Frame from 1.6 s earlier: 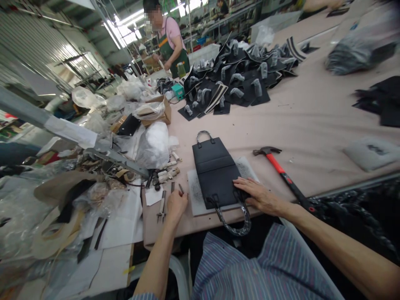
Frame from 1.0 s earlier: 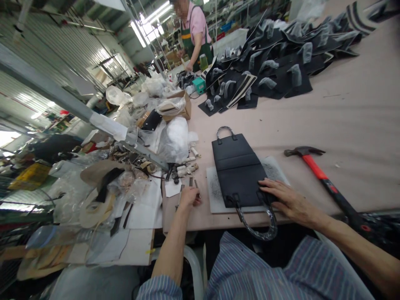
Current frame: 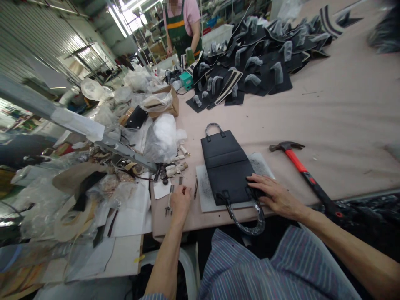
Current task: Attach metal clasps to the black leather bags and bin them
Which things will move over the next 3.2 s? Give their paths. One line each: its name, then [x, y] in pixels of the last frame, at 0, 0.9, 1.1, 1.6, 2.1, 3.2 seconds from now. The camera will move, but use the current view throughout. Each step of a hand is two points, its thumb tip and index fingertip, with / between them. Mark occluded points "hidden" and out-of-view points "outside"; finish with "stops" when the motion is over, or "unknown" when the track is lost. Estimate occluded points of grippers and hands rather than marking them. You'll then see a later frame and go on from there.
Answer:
steel pronged punch: [181, 183] [183, 187] [205, 180] [219, 186] [220, 187] [231, 188]
left hand: [188, 188]/[188, 190] [188, 182]/[185, 184] [210, 180]/[205, 180] [225, 187]/[224, 185] [228, 188]/[226, 186] [236, 192]/[239, 189]
right hand: [262, 196]/[248, 186] [263, 196]/[248, 185] [264, 196]/[248, 185] [264, 196]/[249, 184] [265, 195]/[250, 184] [290, 180]/[286, 170]

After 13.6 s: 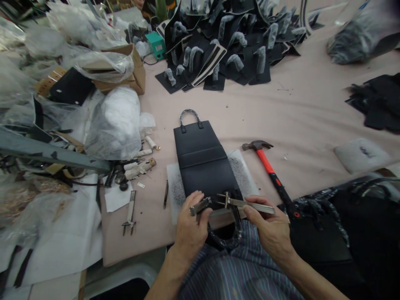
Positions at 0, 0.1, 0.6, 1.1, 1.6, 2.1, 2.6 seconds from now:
flat steel two-pronged punch: [246, 205] [246, 205] [244, 202] [241, 201] [238, 195] stops
right hand: [244, 206]/[246, 202] [243, 206]/[244, 201] [242, 199]/[243, 199] [239, 203]/[235, 202] [244, 197]/[241, 192] stops

